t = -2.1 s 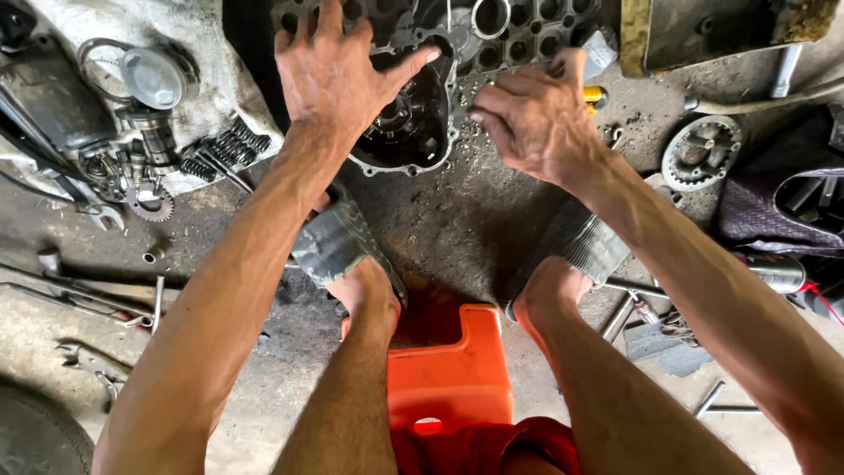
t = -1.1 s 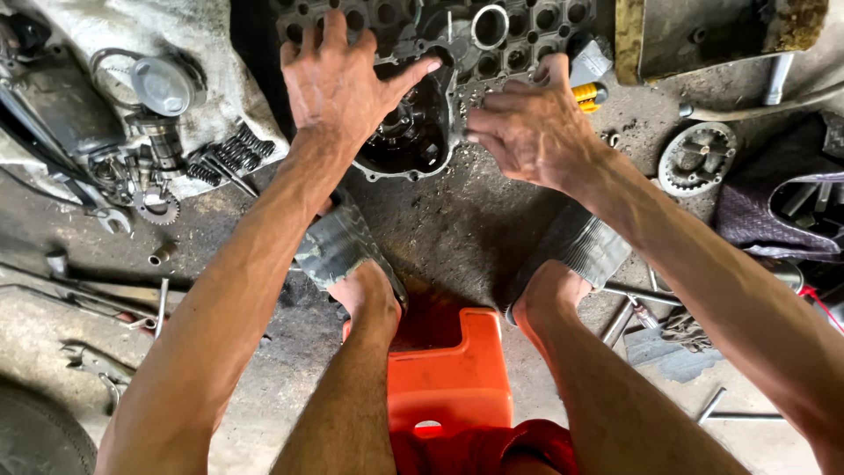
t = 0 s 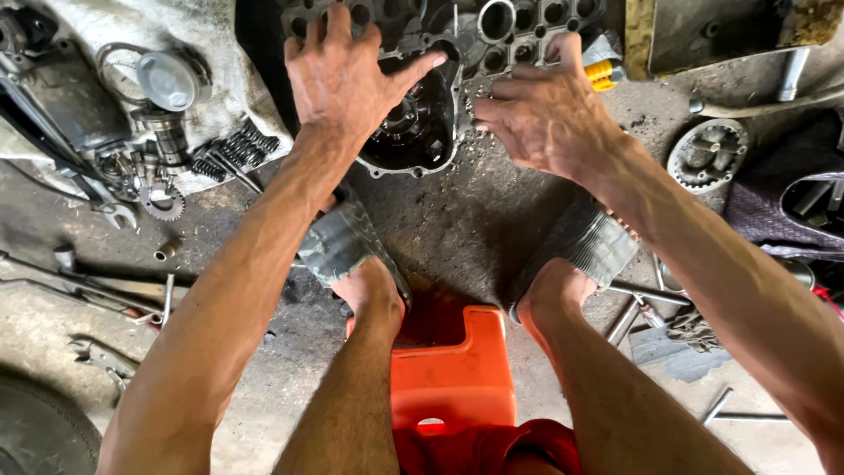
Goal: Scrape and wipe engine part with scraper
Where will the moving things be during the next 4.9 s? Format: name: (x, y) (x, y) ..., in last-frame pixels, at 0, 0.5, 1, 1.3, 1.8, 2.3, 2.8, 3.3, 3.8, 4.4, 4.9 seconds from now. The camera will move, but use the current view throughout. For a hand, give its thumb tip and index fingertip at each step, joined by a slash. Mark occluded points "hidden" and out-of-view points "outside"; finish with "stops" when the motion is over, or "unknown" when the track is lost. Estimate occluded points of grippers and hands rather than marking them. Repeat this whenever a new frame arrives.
yellow utility knife: (599, 75) (592, 56) (597, 54) (592, 59) (585, 55) (593, 60) (602, 75) (602, 70) (595, 82) (592, 93) (591, 142)
right hand: (491, 119)/(501, 123) (498, 116)/(500, 114) (498, 101)/(493, 115) (498, 114)/(496, 120) (494, 120)/(498, 124) (493, 106)/(491, 111) (499, 110)/(505, 118) (505, 99)/(505, 113) (490, 127)/(504, 135) (499, 140)/(510, 145) (493, 143)/(492, 155)

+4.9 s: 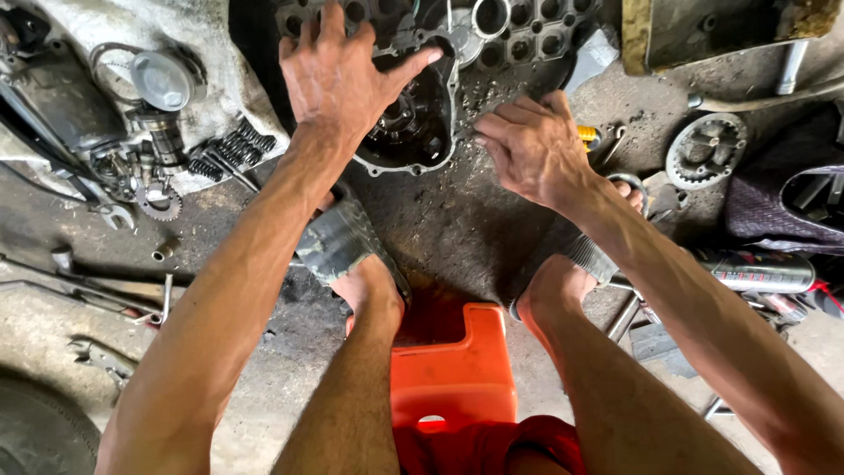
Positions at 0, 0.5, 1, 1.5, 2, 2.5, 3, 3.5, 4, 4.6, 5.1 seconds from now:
yellow utility knife: (585, 137) (592, 135) (582, 149) (501, 155) (566, 169) (571, 170) (572, 166) (573, 175) (559, 185) (555, 190) (541, 203)
right hand: (488, 138)/(487, 150) (488, 137)/(494, 143) (486, 141)/(488, 151) (480, 135)/(484, 146) (477, 138)/(481, 154) (491, 150)/(486, 160) (484, 140)/(486, 156) (489, 147)/(487, 162) (493, 164)/(484, 177) (472, 168)/(469, 177) (465, 167)/(464, 182)

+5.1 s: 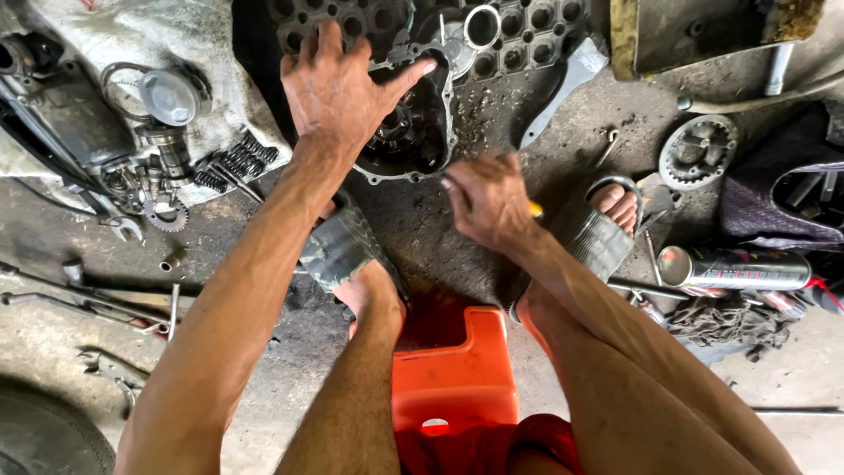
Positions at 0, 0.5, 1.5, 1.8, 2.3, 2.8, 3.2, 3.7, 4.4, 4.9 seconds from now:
yellow utility knife: (534, 210) (464, 207) (463, 211) (457, 211) (510, 179) (572, 140) (572, 133) (574, 139) (569, 120) (569, 106)
right hand: (460, 178)/(459, 192) (446, 182)/(452, 195) (446, 183)/(446, 204) (443, 186)/(443, 204) (430, 195)/(432, 209) (476, 140)/(482, 153) (481, 141)/(475, 151) (479, 137)/(474, 154) (467, 136)/(467, 140) (460, 106)/(462, 112)

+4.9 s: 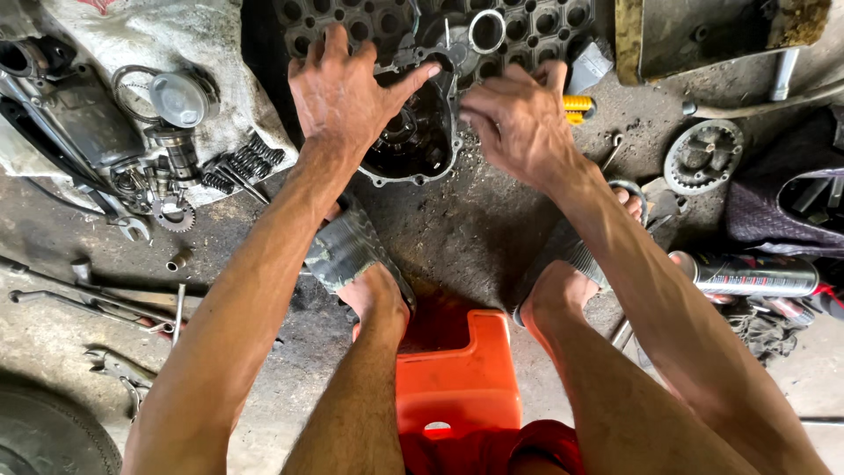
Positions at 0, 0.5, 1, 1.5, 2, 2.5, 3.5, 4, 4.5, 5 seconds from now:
yellow utility knife: (575, 108) (580, 99) (579, 91) (584, 85) (580, 86) (591, 106) (587, 118) (591, 113) (594, 109) (597, 105)
left hand: (440, 68)/(367, 58) (437, 70)/(368, 67) (438, 71)/(367, 72) stops
right hand: (466, 108)/(468, 113) (460, 104)/(476, 116) (464, 111)/(477, 123) (466, 118)/(477, 130) (471, 112)/(472, 126) (463, 110)/(479, 123) (473, 72)/(480, 95) (477, 72)/(481, 88) (502, 98)/(497, 91) (482, 83)/(486, 91)

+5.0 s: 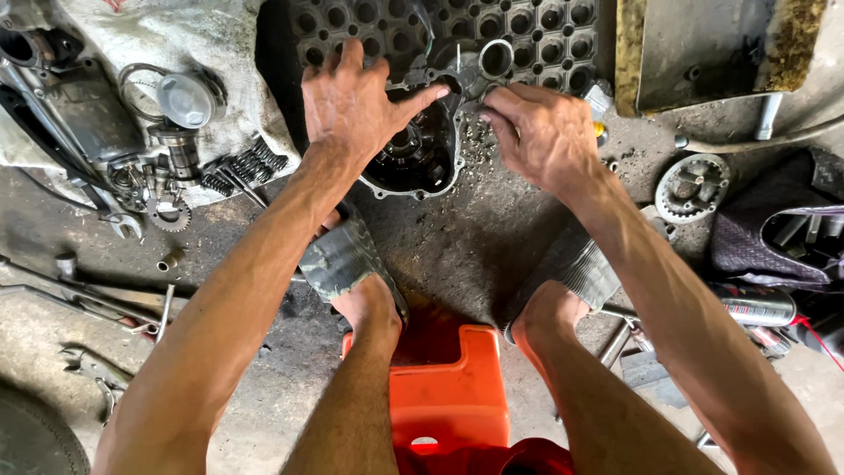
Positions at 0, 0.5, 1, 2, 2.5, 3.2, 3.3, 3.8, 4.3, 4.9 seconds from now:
yellow utility knife: (599, 132) (606, 111) (608, 105) (604, 109) (605, 102) (598, 116) (600, 112) (599, 117) (593, 113) (590, 110)

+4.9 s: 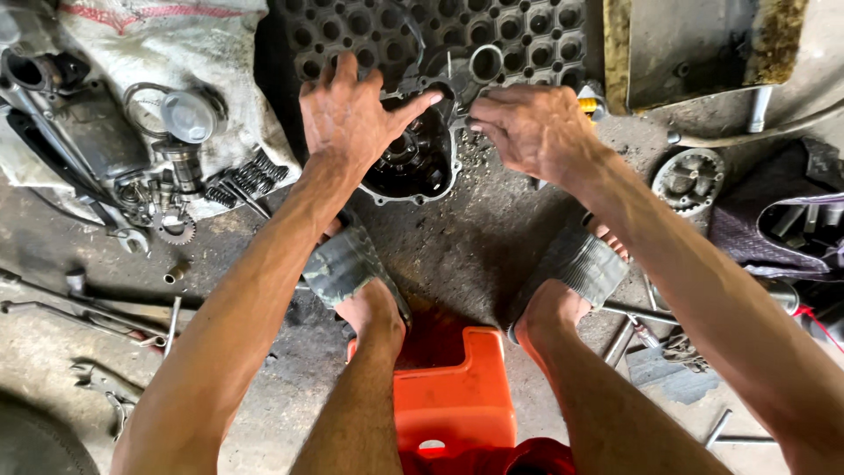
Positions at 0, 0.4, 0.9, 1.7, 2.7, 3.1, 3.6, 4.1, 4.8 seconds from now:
yellow utility knife: (587, 106) (583, 111) (595, 118) (595, 133) (600, 130) (502, 114) (515, 82) (485, 88) (483, 82)
left hand: (446, 95)/(374, 90) (445, 96)/(373, 93) (445, 95)/(373, 92) (444, 95)/(372, 94) (448, 94)/(375, 87) (446, 94)/(375, 89) (446, 92)/(372, 95) (445, 95)/(376, 92) (447, 97)/(378, 111)
right hand: (488, 115)/(487, 124) (486, 121)/(481, 130) (489, 119)/(485, 132) (490, 94)/(491, 110) (496, 103)/(495, 117) (507, 114)/(499, 122) (523, 82)/(517, 86) (497, 86)/(495, 93) (494, 86)/(486, 80)

